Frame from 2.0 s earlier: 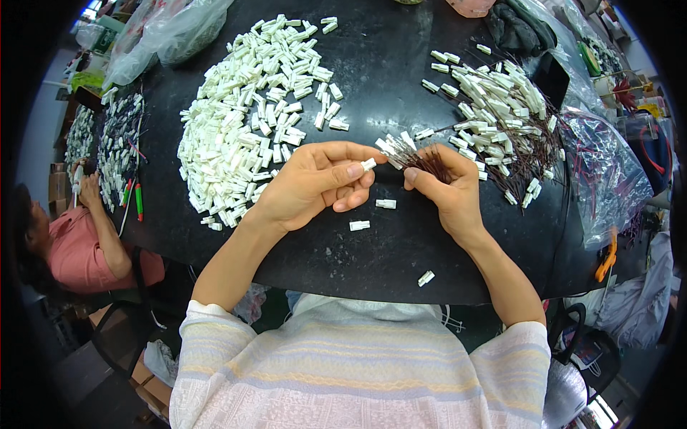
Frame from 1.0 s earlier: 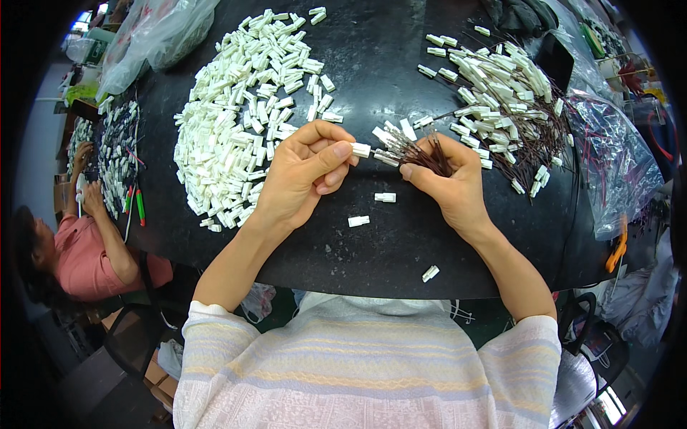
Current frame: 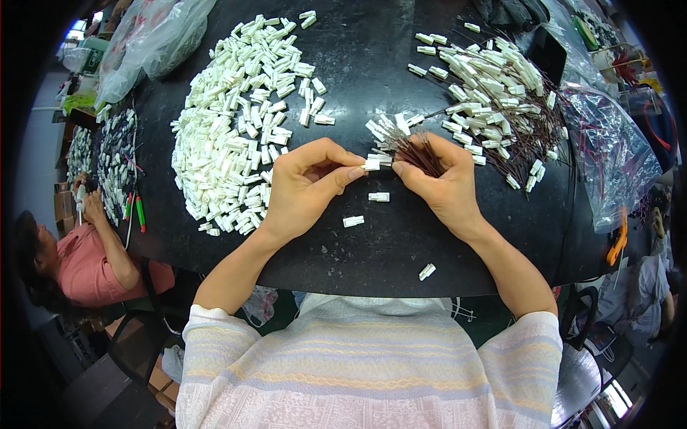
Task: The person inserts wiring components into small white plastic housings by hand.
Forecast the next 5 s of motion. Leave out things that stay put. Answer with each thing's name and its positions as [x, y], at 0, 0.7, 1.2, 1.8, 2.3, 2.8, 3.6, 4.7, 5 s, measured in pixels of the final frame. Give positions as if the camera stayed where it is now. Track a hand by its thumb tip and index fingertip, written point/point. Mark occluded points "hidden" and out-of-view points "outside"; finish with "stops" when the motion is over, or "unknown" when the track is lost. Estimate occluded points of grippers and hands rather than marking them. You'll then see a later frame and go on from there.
bundle of brown wires: [418, 154] [420, 132] [417, 154] [412, 154] [414, 139] [402, 158] [413, 160] [415, 135] [414, 132]
small white plastic housing: [371, 164] [375, 150] [370, 176] [366, 182] hidden hidden hidden hidden hidden
small white plastic housing: [378, 196] [376, 190] [356, 156] [369, 163] [377, 147] [364, 177] hidden hidden hidden
small white plastic housing: [353, 221] [353, 221] [353, 221] [353, 221] [353, 172] [349, 150] [375, 169] hidden hidden
small white plastic housing: [426, 271] [426, 271] [426, 271] [426, 271] [426, 271] [426, 271] [426, 271] [426, 271] [417, 227]
left hand: [359, 172]/[360, 165] [374, 192]/[374, 181] [355, 162]/[357, 148] [359, 176]/[361, 160] [352, 179]/[356, 166] [338, 139]/[336, 147] [369, 167]/[363, 163] [424, 248]/[445, 228] [441, 243]/[451, 227]
right hand: [398, 164]/[403, 163] [411, 147]/[407, 146] [398, 164]/[403, 165] [395, 165]/[399, 164] [406, 148]/[399, 152] [391, 168]/[391, 173] [391, 168]/[395, 170] [403, 142]/[402, 140] [404, 140]/[403, 137]

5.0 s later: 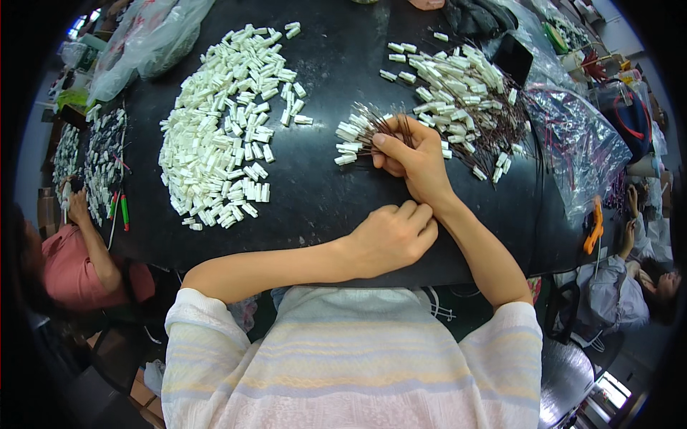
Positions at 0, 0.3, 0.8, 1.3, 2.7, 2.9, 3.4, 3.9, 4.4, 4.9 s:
bundle of brown wires: [386, 131] [399, 132] [388, 140] [392, 145] [517, 80] [520, 76] [560, 79] [437, 143] [382, 154] [401, 136]
small white plastic housing: [391, 214] [373, 155] [334, 133] [344, 137] hidden hidden hidden hidden hidden hidden
left hand: [416, 236]/[424, 220] [364, 169]/[374, 150] [332, 138]/[331, 127] [335, 143]/[331, 131] [323, 131]/[332, 127] [325, 131]/[334, 129] [321, 130]/[330, 127] [364, 134]/[360, 86] [313, 74]/[298, 48] [259, 52]/[249, 43]
right hand: [377, 138]/[377, 136] [386, 140]/[386, 139] [377, 149]/[377, 148] [374, 152]/[376, 150] [512, 83]/[509, 86] [516, 83]/[517, 81] [556, 73]/[548, 70] [433, 124]/[420, 133] [371, 155]/[367, 171] [394, 138]/[385, 146]

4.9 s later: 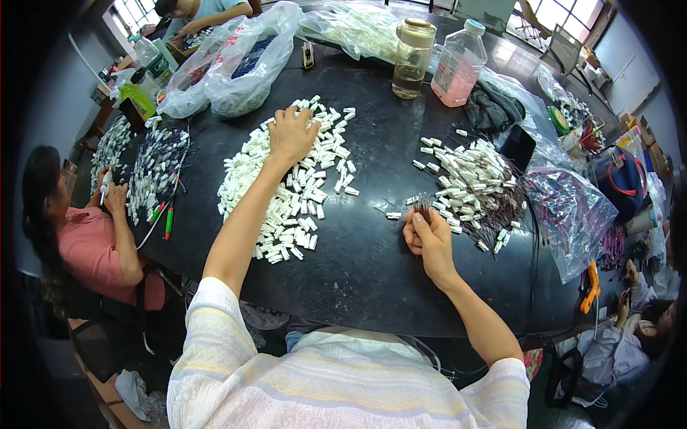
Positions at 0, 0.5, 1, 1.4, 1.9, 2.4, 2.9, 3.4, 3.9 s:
bundle of brown wires: [422, 212] [463, 213] [451, 217] [441, 214] [435, 224] [428, 234] [442, 222] [439, 234] [437, 235]
handful of white plastic housings: [297, 114] [282, 100] [265, 126] [286, 144] [367, 226] [369, 229] [362, 233] [361, 234] [356, 233]
left hand: [317, 125]/[309, 114] [289, 93]/[291, 101] [257, 115]/[273, 111] [292, 124]/[299, 126] [383, 218]/[387, 214] [388, 233]/[391, 227] [374, 213]/[392, 216] [377, 211]/[386, 215] [377, 219]/[383, 222]
right hand: [416, 214]/[409, 219] [446, 214]/[435, 217] [443, 213]/[430, 214] [431, 216]/[432, 220] [412, 228]/[416, 229] [406, 238]/[411, 238] [425, 221]/[428, 218] [419, 233]/[422, 235] [417, 237]/[423, 238]

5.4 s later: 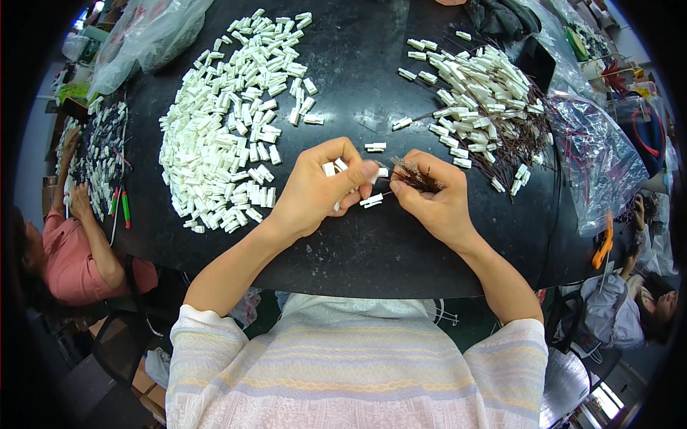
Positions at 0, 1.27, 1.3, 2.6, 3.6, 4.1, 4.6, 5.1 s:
bundle of brown wires: [418, 178] [432, 176] [431, 176] [412, 179] [428, 173] [427, 176] [430, 164] [429, 167]
handful of white plastic housings: [336, 175] [321, 174] [321, 175] [331, 176] [324, 180] [326, 177] [333, 181] [320, 181]
left hand: [371, 164]/[364, 176] [335, 132]/[348, 144] [335, 134]/[348, 146] [365, 164]/[374, 163] [362, 167]/[367, 162] [364, 176]/[368, 171] [354, 154]/[375, 155] [354, 165]/[368, 148]
right hand: [399, 183]/[402, 183] [409, 176]/[414, 178] [407, 177]/[413, 179] [392, 183]/[394, 177] [406, 181]/[409, 176] [401, 185]/[405, 180] [409, 167]/[410, 162] [408, 168]/[408, 165]

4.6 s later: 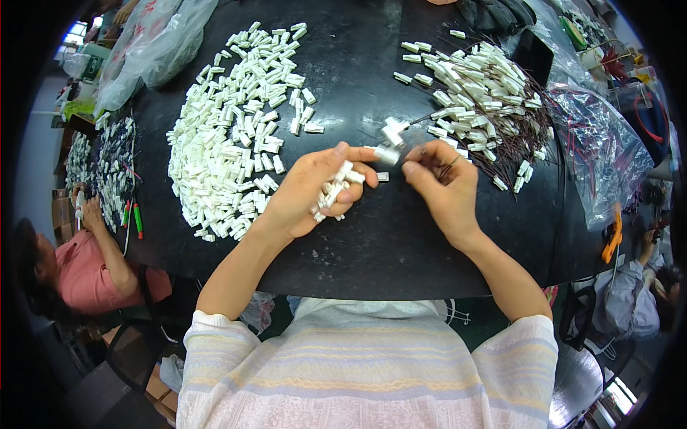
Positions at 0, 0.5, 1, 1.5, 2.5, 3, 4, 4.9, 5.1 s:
bundle of brown wires: [432, 166] [431, 169] [423, 174] [412, 182] [563, 62] [598, 59] [551, 227] [428, 167] [428, 170]
left hand: [354, 160]/[376, 160] [355, 171]/[369, 153] [355, 165]/[360, 167] [368, 175]/[369, 176] [340, 160]/[363, 149] [346, 159]/[366, 150] [353, 163]/[373, 153] [363, 163]/[375, 164] [359, 163]/[368, 160]
right hand: [410, 170]/[411, 165] [409, 171]/[410, 168] [404, 183]/[406, 176] [397, 187]/[399, 179] [556, 57]/[540, 63] [592, 46]/[564, 37] [546, 231]/[554, 236] [417, 174]/[417, 174] [409, 179]/[411, 178]

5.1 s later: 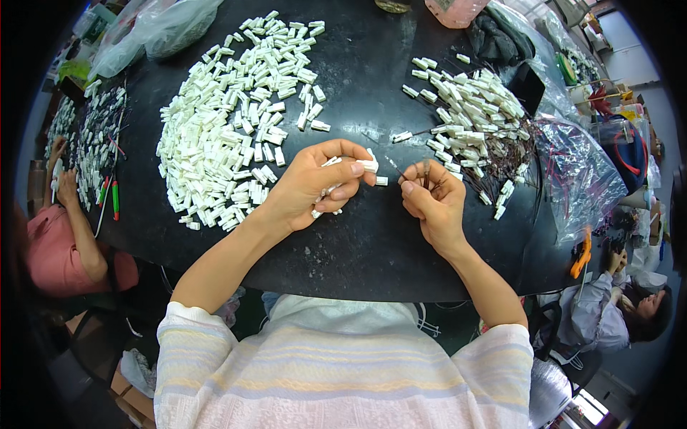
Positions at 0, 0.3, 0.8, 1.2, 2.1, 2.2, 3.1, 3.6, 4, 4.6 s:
bundle of brown wires: [423, 178] [427, 182] [413, 188] [431, 165] [426, 174] [425, 175] [411, 183] [432, 157] [422, 170] [417, 178]
left hand: [362, 164]/[369, 163] [360, 166]/[364, 161] [368, 190]/[374, 180] [347, 155]/[372, 153] [355, 164]/[374, 163] [356, 165]/[370, 159] [372, 186]/[371, 181] [353, 159]/[373, 165] [354, 161]/[373, 168] [358, 166]/[364, 165]
right hand: [404, 185]/[405, 184] [402, 191]/[406, 191] [395, 194]/[398, 196] [424, 166]/[423, 166] [410, 177]/[414, 173] [409, 179]/[414, 175] [398, 189]/[399, 184] [424, 167]/[415, 163] [413, 175]/[411, 169] [404, 184]/[411, 180]

